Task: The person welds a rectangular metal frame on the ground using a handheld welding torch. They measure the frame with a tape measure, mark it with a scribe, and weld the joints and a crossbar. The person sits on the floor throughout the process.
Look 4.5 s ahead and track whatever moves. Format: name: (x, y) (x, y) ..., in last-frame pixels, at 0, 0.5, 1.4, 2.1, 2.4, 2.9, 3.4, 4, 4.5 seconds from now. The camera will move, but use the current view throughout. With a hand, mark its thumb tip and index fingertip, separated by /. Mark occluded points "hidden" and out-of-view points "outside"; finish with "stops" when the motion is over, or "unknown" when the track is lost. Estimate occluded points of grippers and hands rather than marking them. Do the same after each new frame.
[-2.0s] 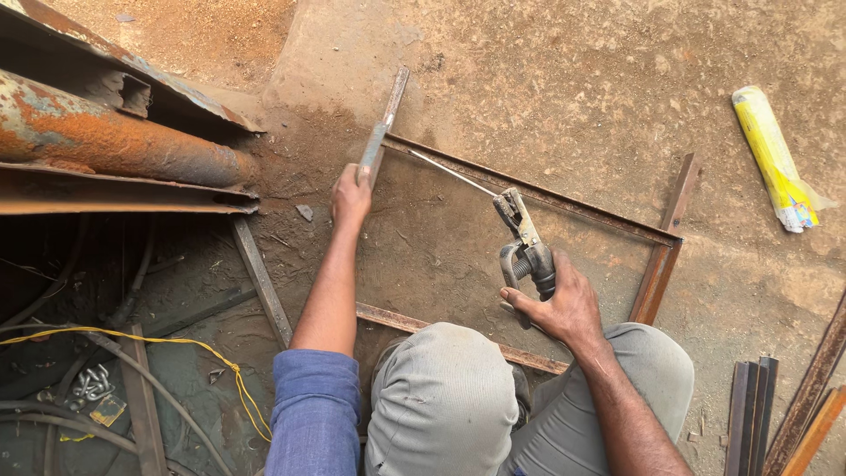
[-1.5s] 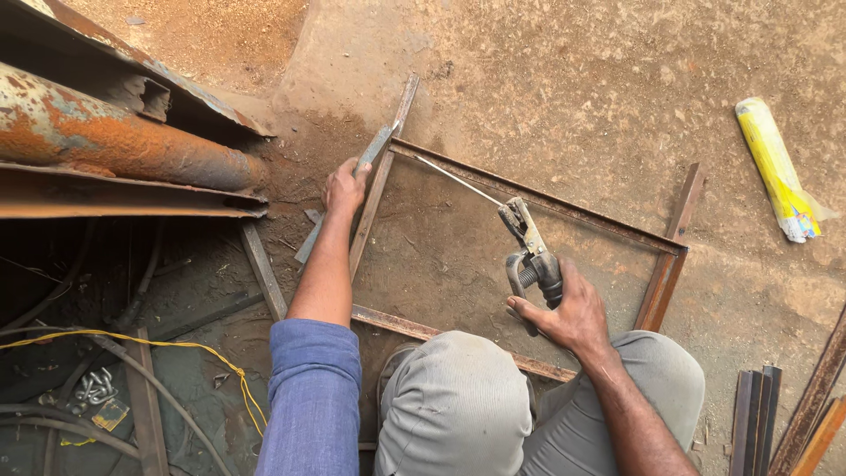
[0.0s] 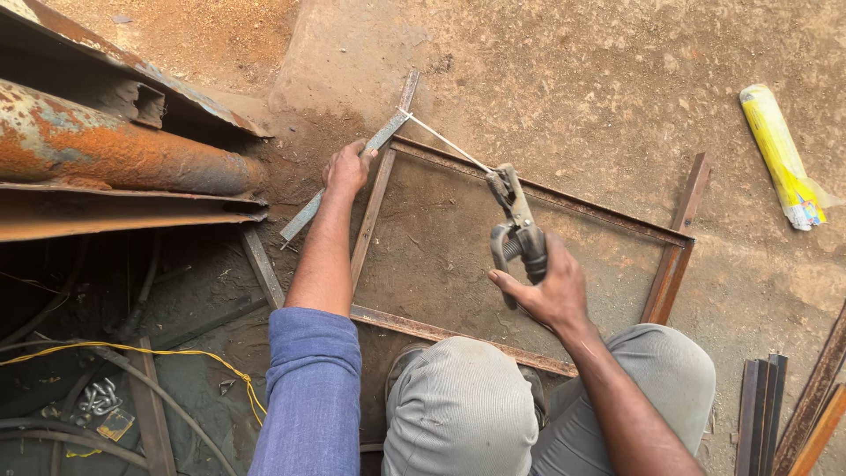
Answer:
welding electrode holder with rod: (518, 227) (513, 229) (512, 226) (511, 224) (513, 225) (546, 233) (605, 255) (593, 250) (574, 249)
gray flat metal bar: (342, 180) (340, 177) (342, 174) (340, 175) (340, 178) (334, 189) (364, 214) (373, 195) (376, 188)
left hand: (374, 154)/(363, 141) (374, 153)/(362, 140) (376, 151)/(365, 138) (374, 152)/(365, 139) (375, 151)/(367, 141) (363, 159)/(356, 150) (371, 225)/(357, 198) (375, 218)/(362, 191) (378, 216)/(363, 190)
right hand: (493, 276)/(532, 246) (491, 279)/(535, 234) (491, 276)/(536, 234) (491, 275)/(533, 233) (493, 273)/(532, 244) (517, 269)/(552, 251) (575, 281)/(598, 260) (563, 280)/(584, 266) (546, 286)/(572, 269)

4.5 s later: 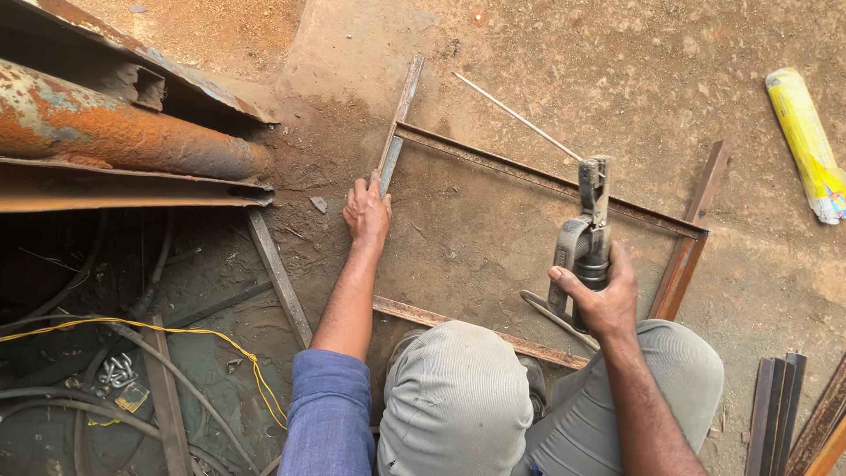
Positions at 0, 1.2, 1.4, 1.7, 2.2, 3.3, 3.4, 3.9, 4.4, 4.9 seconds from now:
welding electrode holder with rod: (587, 235) (521, 239) (522, 238) (521, 238) (522, 240) (508, 227) (506, 228) (502, 231) stops
gray flat metal bar: (386, 172) (389, 172) (393, 169) (395, 169) (388, 236) (371, 212) stops
right hand: (557, 272)/(584, 256) (503, 293)/(545, 246) (504, 292)/(545, 249) (503, 292)/(543, 248) (499, 293)/(533, 257) (491, 281)/(529, 238) stops

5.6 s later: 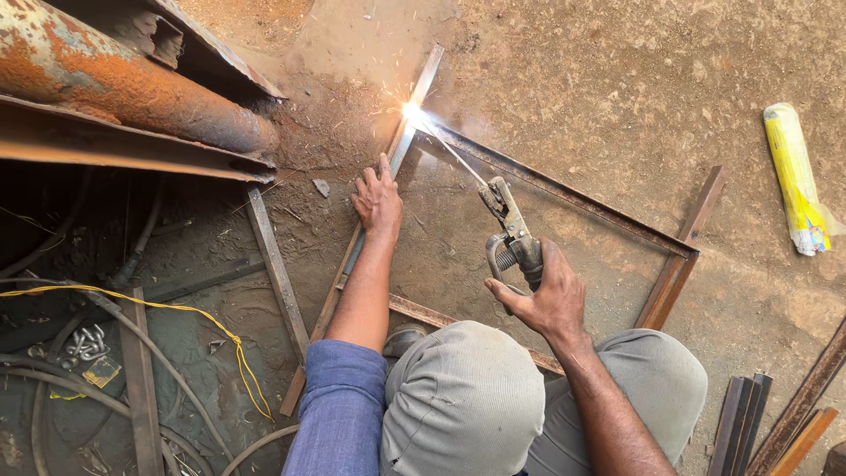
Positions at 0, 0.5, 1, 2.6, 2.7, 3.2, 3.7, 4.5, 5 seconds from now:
welding electrode holder with rod: (512, 231) (511, 230) (514, 230) outside outside (702, 447) (707, 469) (711, 446) (711, 446)
gray flat metal bar: (377, 196) (376, 194) (377, 193) (381, 160) stops
white tape measure: hidden hidden hidden (594, 469) (594, 469) (594, 469) (594, 469) (598, 449) (583, 443)
left hand: (392, 187)/(379, 156) (392, 183)/(380, 154) (392, 183)/(380, 153) (399, 170)/(387, 138) (401, 164)/(386, 134) (395, 145)/(383, 124) (531, 165)/(523, 127) (501, 185)/(504, 144) (511, 176)/(505, 134)
right hand: (491, 285)/(535, 244) (490, 284)/(532, 246) (490, 282)/(535, 242) outside outside (655, 458)/(675, 459) (645, 462)/(675, 474) (611, 453)/(632, 456) (590, 447)/(614, 435)

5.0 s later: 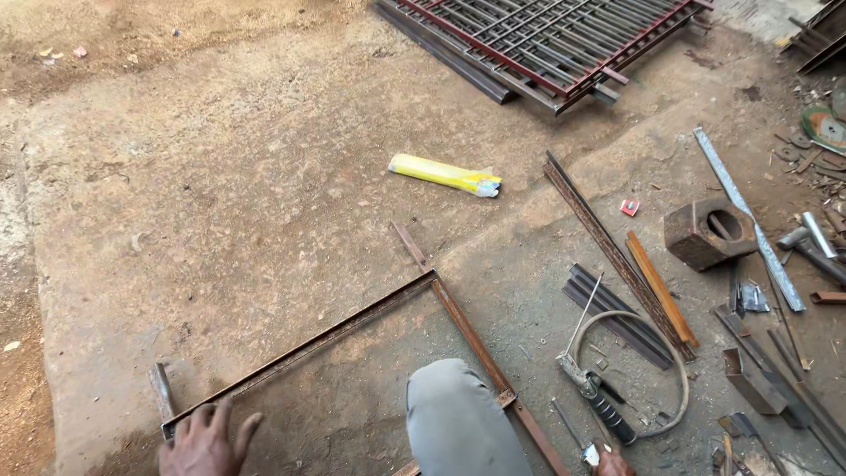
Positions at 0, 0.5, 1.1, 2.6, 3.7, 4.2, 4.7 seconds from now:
white tape measure: (591, 455) (588, 422) (587, 408) (217, 398) (191, 402) (175, 409) (160, 415)
left hand: (254, 418)/(224, 396) (279, 382)/(251, 362) (286, 395)/(274, 369) (245, 394)/(237, 385) (206, 393)/(187, 398) (182, 409)/(170, 413) (175, 407)/(161, 409)
right hand: (588, 459)/(589, 425) (584, 442)/(588, 407) (575, 415)/(583, 385) (443, 257)/(431, 277) outside/(412, 442) (489, 454)/(464, 413) outside/(412, 442)

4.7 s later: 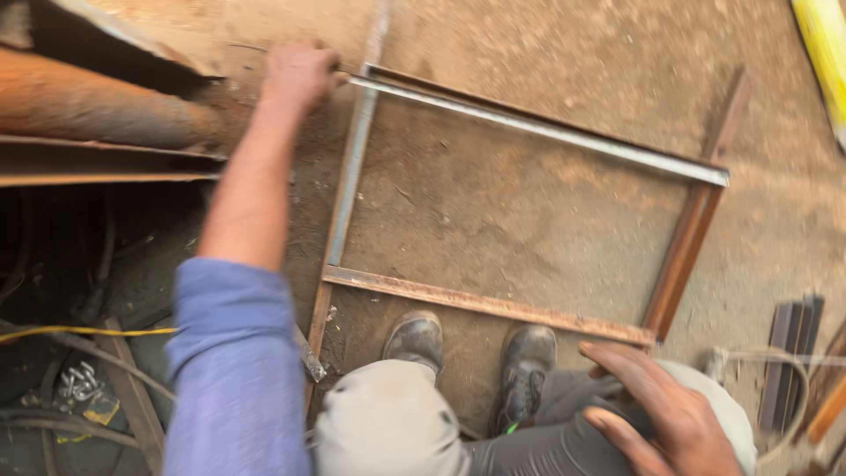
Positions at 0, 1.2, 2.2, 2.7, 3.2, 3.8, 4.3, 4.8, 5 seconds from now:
welding electrode holder with rod: (716, 366) (716, 366) (716, 366) (716, 366) (686, 373) (788, 406) (754, 396) (689, 379) (645, 366)
white tape measure: (328, 78) (293, 262) (298, 257) (348, 230) (404, 200) stops
left hand: (349, 85)/(335, 73) (311, 264)/(302, 255) (312, 263)/(303, 252) unknown
right hand: (591, 419)/(594, 354) outside/(554, 452) outside/(685, 424) (773, 362)/(781, 354) (672, 351)/(703, 354) (638, 327)/(680, 318) (572, 375)/(568, 296) (572, 417)/(552, 306) (573, 418)/(548, 296)

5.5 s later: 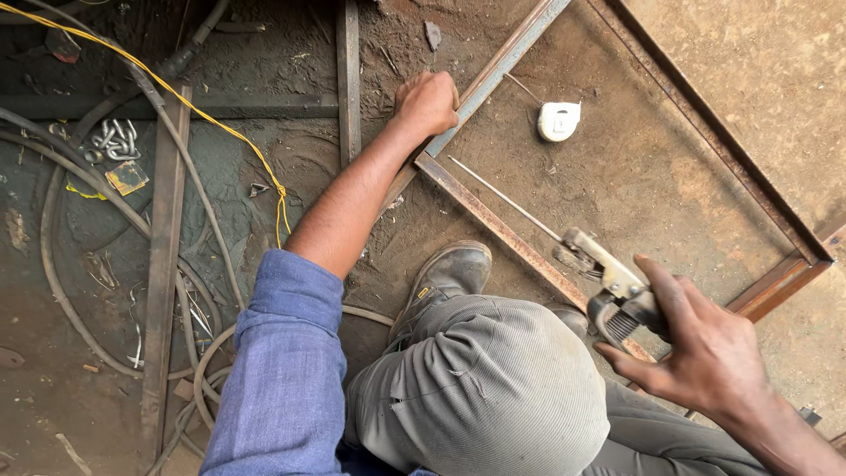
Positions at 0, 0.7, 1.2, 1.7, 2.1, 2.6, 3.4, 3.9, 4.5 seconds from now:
welding electrode holder with rod: (619, 291) (658, 293) (644, 298) (610, 296) (589, 286) (583, 290) (576, 287) (604, 267) (581, 287)
left hand: (450, 119)/(452, 114) (402, 175)/(442, 133) (412, 175)/(444, 133) (405, 177)/(453, 112) (420, 128)/(462, 100) (420, 132)/(462, 96) (428, 126)/(462, 94) stops
right hand: (607, 357)/(648, 258) (636, 359)/(687, 264) (623, 364)/(668, 266) (602, 356)/(636, 263) (581, 346)/(608, 251) (575, 347)/(601, 248) (572, 344)/(596, 246) (585, 327)/(617, 236) (574, 342)/(596, 244)

